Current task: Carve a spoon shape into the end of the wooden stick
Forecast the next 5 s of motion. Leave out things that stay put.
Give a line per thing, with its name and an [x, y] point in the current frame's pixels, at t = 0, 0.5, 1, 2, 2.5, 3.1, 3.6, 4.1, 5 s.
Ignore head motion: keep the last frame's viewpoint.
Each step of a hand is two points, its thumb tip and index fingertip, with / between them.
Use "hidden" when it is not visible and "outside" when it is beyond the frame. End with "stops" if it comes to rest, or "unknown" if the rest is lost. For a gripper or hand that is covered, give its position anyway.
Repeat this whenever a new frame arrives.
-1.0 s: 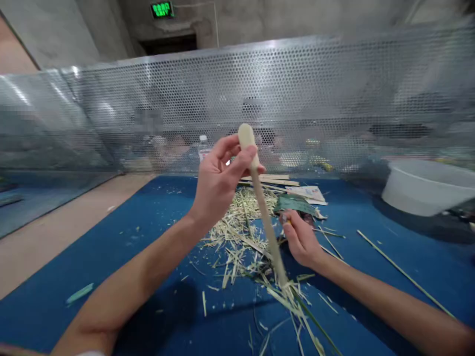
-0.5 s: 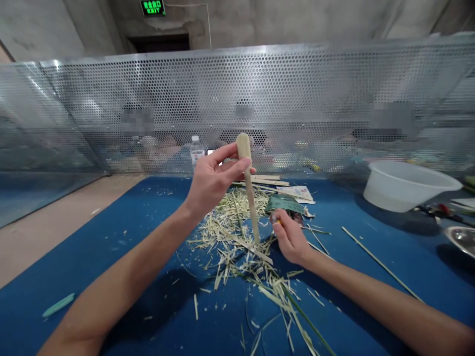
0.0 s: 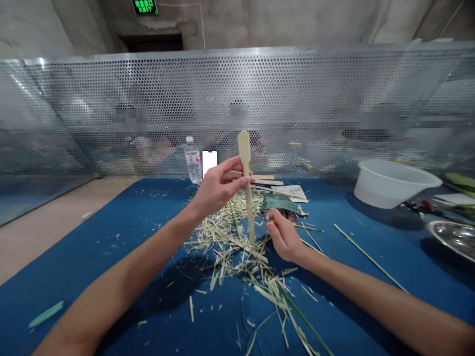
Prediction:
wooden stick with spoon-shaped end: [248, 188] [249, 188] [250, 189] [257, 187] [256, 216] [257, 215] [259, 215] stops
left hand: [255, 180]/[251, 159] [255, 180]/[252, 161] [258, 184]/[256, 161] [266, 191]/[262, 196] [265, 225]/[260, 221] [273, 229]/[255, 223] [274, 226]/[257, 225] stops
right hand: [266, 223]/[266, 227] [266, 223]/[266, 228] [265, 224]/[265, 228] [272, 219]/[271, 224] [269, 219]/[274, 225] [267, 223]/[274, 227] [267, 219]/[274, 224] [267, 217]/[275, 224] [269, 218]/[278, 225]

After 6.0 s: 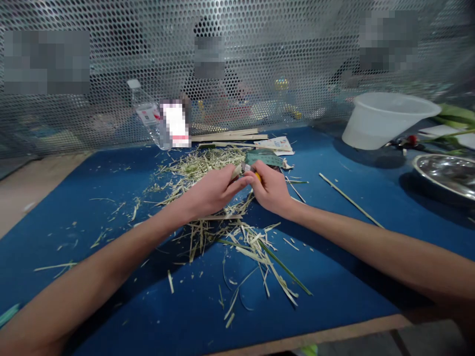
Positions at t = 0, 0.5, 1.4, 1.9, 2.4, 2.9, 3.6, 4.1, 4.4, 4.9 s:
wooden stick with spoon-shaped end: [236, 173] [236, 171] [236, 171] [236, 171] [234, 171] [235, 173] [234, 175] [175, 159] [186, 143] [187, 143]
yellow utility knife: [257, 177] [255, 176] [253, 174] [253, 175] [255, 179] [254, 179] [251, 169] [249, 173] [249, 176] [248, 177]
left hand: [251, 180]/[232, 186] [254, 184]/[231, 183] [255, 184]/[232, 184] [253, 186]/[232, 185] [257, 186]/[229, 184] [256, 185]/[232, 187] [255, 181]/[231, 187] [202, 112]/[215, 104] [178, 94]/[187, 63] [185, 101]/[191, 76]

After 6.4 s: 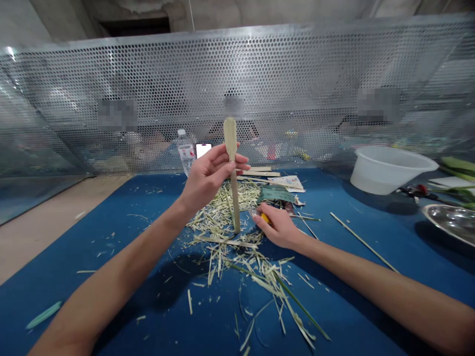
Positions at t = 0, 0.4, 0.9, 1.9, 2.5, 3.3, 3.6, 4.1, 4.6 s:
yellow utility knife: [264, 217] [262, 218] [258, 225] stops
left hand: [238, 164]/[241, 148] [237, 165]/[242, 148] [239, 165]/[242, 149] [239, 165]/[242, 152] [242, 168]/[243, 157] [244, 171]/[243, 168] [245, 173]/[245, 170] [241, 162]/[244, 162] [242, 162]/[244, 159]
right hand: [253, 217]/[261, 222] [252, 219]/[258, 223] [247, 229]/[255, 229] stops

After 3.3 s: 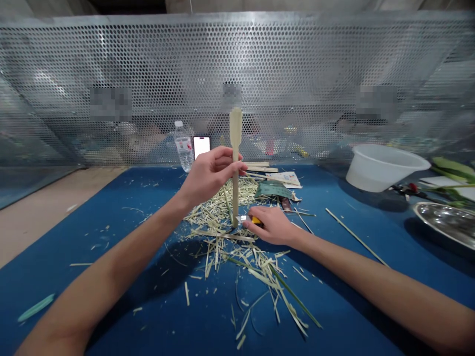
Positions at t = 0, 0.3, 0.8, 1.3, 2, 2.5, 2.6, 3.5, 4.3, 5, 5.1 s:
wooden stick with spoon-shaped end: [235, 169] [236, 168] [233, 173] [234, 173] [231, 174] [233, 193] [234, 193] [244, 201] stops
yellow utility knife: [254, 220] [254, 219] [254, 220] [254, 220] [259, 217] [264, 212] stops
left hand: [244, 165]/[243, 162] [245, 167]/[244, 165] [242, 155]/[244, 156] [242, 155]/[245, 152] [248, 177]/[249, 176] [248, 201]/[247, 202] [249, 201]/[252, 197] [259, 212]/[248, 210] [261, 212]/[243, 206] stops
right hand: [244, 224]/[251, 224] [244, 224]/[251, 224] [244, 224]/[251, 225] [243, 225]/[251, 225] [248, 219]/[255, 221] [254, 212]/[260, 216] [254, 211]/[260, 215] [256, 211]/[265, 215] stops

